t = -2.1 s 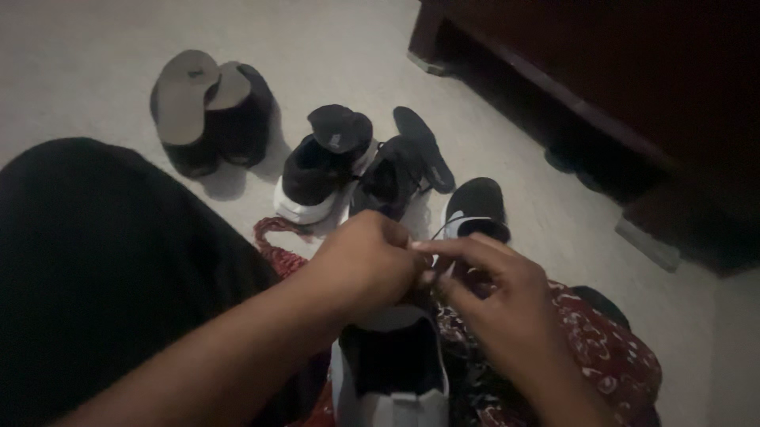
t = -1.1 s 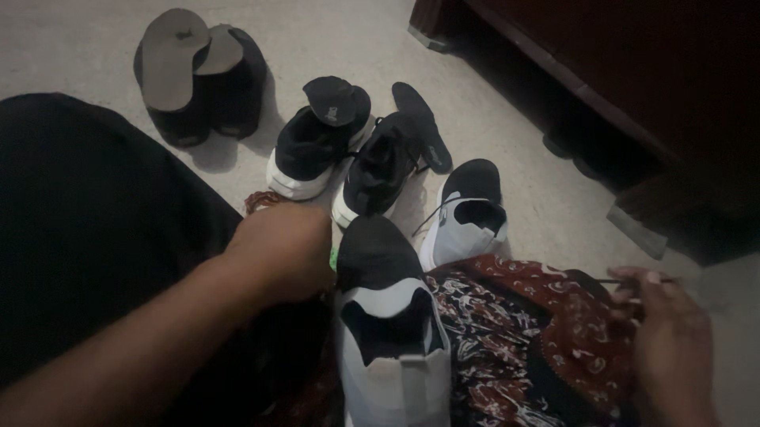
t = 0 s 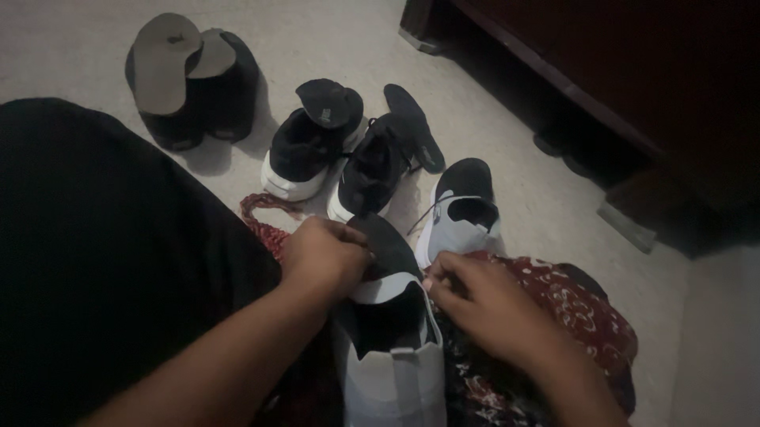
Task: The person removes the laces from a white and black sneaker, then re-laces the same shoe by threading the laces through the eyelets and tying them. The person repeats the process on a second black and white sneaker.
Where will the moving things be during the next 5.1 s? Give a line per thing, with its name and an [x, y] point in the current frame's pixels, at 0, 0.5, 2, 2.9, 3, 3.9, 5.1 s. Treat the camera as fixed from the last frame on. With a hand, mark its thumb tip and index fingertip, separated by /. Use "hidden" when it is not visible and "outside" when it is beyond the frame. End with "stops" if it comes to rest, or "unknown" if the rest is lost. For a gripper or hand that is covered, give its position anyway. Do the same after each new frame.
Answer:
grey sneaker with black toe: [387, 326] [389, 323] [407, 342] [399, 322] [401, 315] [393, 314] [392, 317]
left hand: [363, 259]/[362, 250] [343, 211]/[345, 204] [379, 248]/[383, 268] [384, 253]/[385, 252] [378, 254]/[378, 243] [354, 243]/[360, 246] [349, 251]/[352, 254]
right hand: [423, 282]/[430, 293] [444, 289]/[452, 300] [451, 319]/[441, 308] [387, 233]/[403, 232] [382, 235]/[398, 233] [372, 239]/[362, 240] [370, 257]/[372, 245]

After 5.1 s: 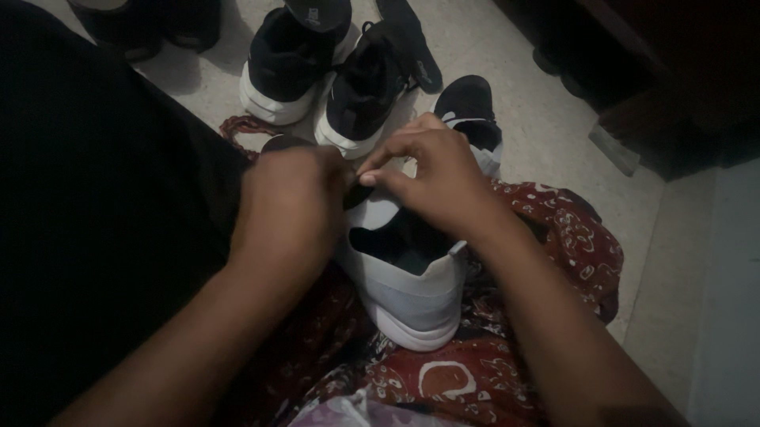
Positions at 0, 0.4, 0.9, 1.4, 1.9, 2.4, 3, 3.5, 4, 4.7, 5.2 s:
grey sneaker with black toe: [389, 246] [389, 243] [387, 246] [388, 238] [390, 241] [390, 222] [580, 292] [629, 184] [558, 154] [539, 136] [556, 142]
grey sneaker with black toe: [469, 127] [469, 127] [469, 127] [469, 127] [469, 127] [469, 127] [469, 127] [469, 127] [488, 126] [490, 108] [504, 117]
black sneaker with white sole: [362, 90] [362, 90] [362, 90] [362, 90] [362, 90] [362, 90] [362, 90] [362, 90] [362, 90] [362, 90] [388, 91]
left hand: [343, 173]/[346, 177] [342, 150]/[360, 171] [341, 145]/[335, 160] [314, 195]/[311, 191] [324, 213]/[324, 212] [438, 261]/[401, 247] [577, 239]/[584, 192] [656, 156]/[660, 140] [531, 165]/[483, 150] [507, 142]/[506, 134] [379, 82]/[371, 68]
right hand: [365, 182]/[367, 169] [373, 173]/[369, 140] [380, 152]/[384, 147] [417, 150]/[423, 152] [414, 142]/[422, 145] [440, 168]/[429, 152] [645, 171]/[574, 151] [650, 162]/[652, 140] [569, 143]/[602, 134] [544, 157]/[545, 140] [459, 118]/[450, 105]

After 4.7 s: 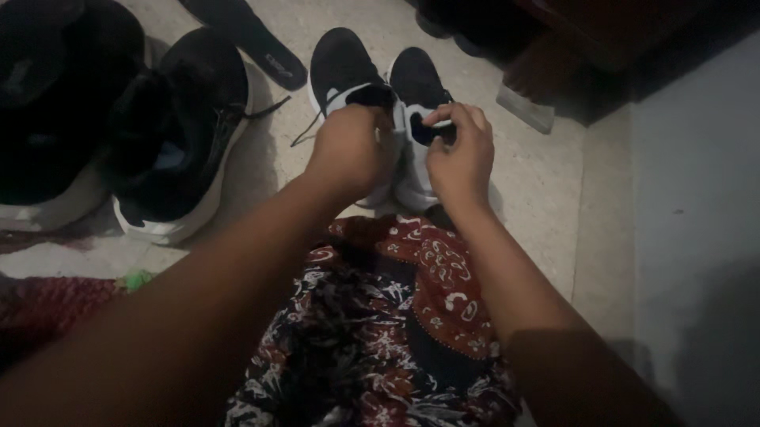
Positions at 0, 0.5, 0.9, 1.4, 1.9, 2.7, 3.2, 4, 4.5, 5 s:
grey sneaker with black toe: [423, 123] [438, 131] stops
grey sneaker with black toe: [353, 107] [371, 119] stops
black sneaker with white sole: [178, 140] [205, 130] [229, 133] [228, 151] [257, 227] stops
black sneaker with white sole: [47, 130] [47, 130] [47, 130] [79, 144] [162, 167] [169, 204] [140, 208] [170, 234] [163, 222] [193, 234]
black insole with white logo: [36, 53] [36, 53] [36, 53] [36, 53] [36, 53] [36, 53] [32, 32] [168, 60] [75, 123] [102, 107]
left hand: [391, 138]/[389, 127] [190, 120]/[174, 106] [253, 184]/[250, 175] [153, 140]/[79, 108] [213, 203]/[173, 203] [142, 147]/[93, 135] [17, 28]/outside [231, 170]/[136, 89] [113, 149]/[97, 140] [136, 155]/[139, 149]
right hand: [440, 142]/[434, 123] [310, 137]/[292, 125] [240, 149]/[223, 130] [209, 163]/[182, 133] [247, 206]/[235, 182] [184, 217]/[144, 161] [144, 148]/[170, 91] [220, 109]/[202, 128] [222, 182]/[217, 158] [220, 156]/[217, 146]

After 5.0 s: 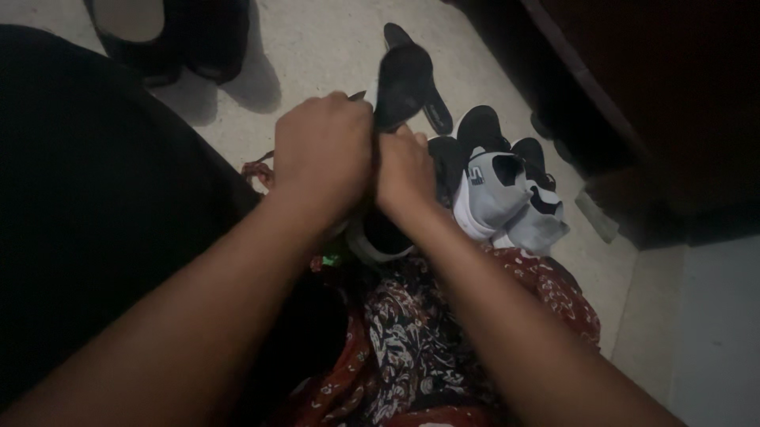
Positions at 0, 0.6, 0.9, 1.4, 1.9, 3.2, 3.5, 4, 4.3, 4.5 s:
black sneaker with white sole: [342, 202] [345, 195] [349, 176] [348, 188] [339, 172] [353, 184] [356, 183] [348, 189] [346, 190] [354, 192]
black insole with white logo: [394, 97] [411, 88] [389, 85] [356, 94] [349, 88] hidden hidden hidden hidden hidden
left hand: [362, 132]/[358, 129] [386, 143]/[357, 123] [347, 112]/[326, 96] [374, 136]/[327, 117] [346, 104]/[314, 87] [358, 180]/[347, 164] [361, 174]/[349, 166] [348, 168]/[330, 150] [340, 176]/[327, 158] [358, 169]/[343, 155]
right hand: [375, 156]/[374, 149] [385, 161]/[383, 139] [373, 183]/[370, 143] [371, 150]/[376, 136] [387, 135]/[395, 134] [369, 153]/[374, 146] [370, 156]/[374, 149] [367, 161]/[373, 152] stops

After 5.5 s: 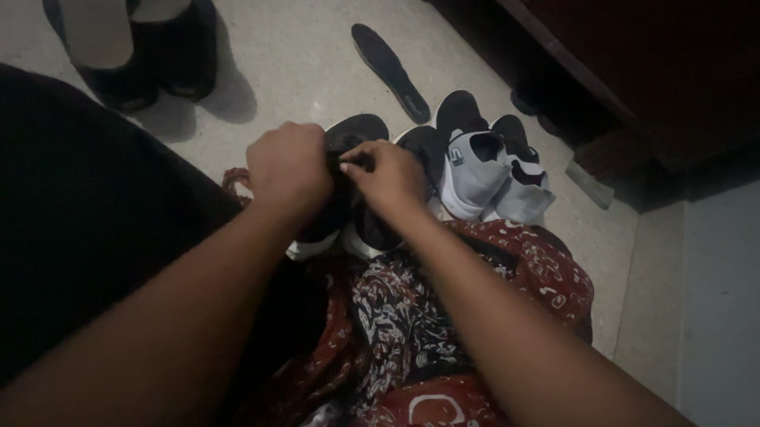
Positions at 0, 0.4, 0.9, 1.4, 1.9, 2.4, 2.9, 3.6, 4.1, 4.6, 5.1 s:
left hand: [318, 167]/[309, 156] [349, 205]/[333, 200] [341, 210]/[340, 195] [355, 230]/[346, 216] [337, 202]/[331, 189] [336, 201]/[336, 196] [344, 195]/[338, 183] [346, 195]/[345, 194] [346, 194]/[343, 197] [343, 198]/[338, 203] [349, 201]/[343, 207]
right hand: [342, 169]/[346, 158] [344, 169]/[344, 156] [347, 169]/[341, 153] [344, 173]/[340, 158] [348, 177]/[341, 158] [343, 177]/[337, 157] [355, 176]/[339, 159] [355, 176]/[343, 154] [358, 180]/[345, 154] [351, 177]/[345, 157] [352, 175]/[348, 151]

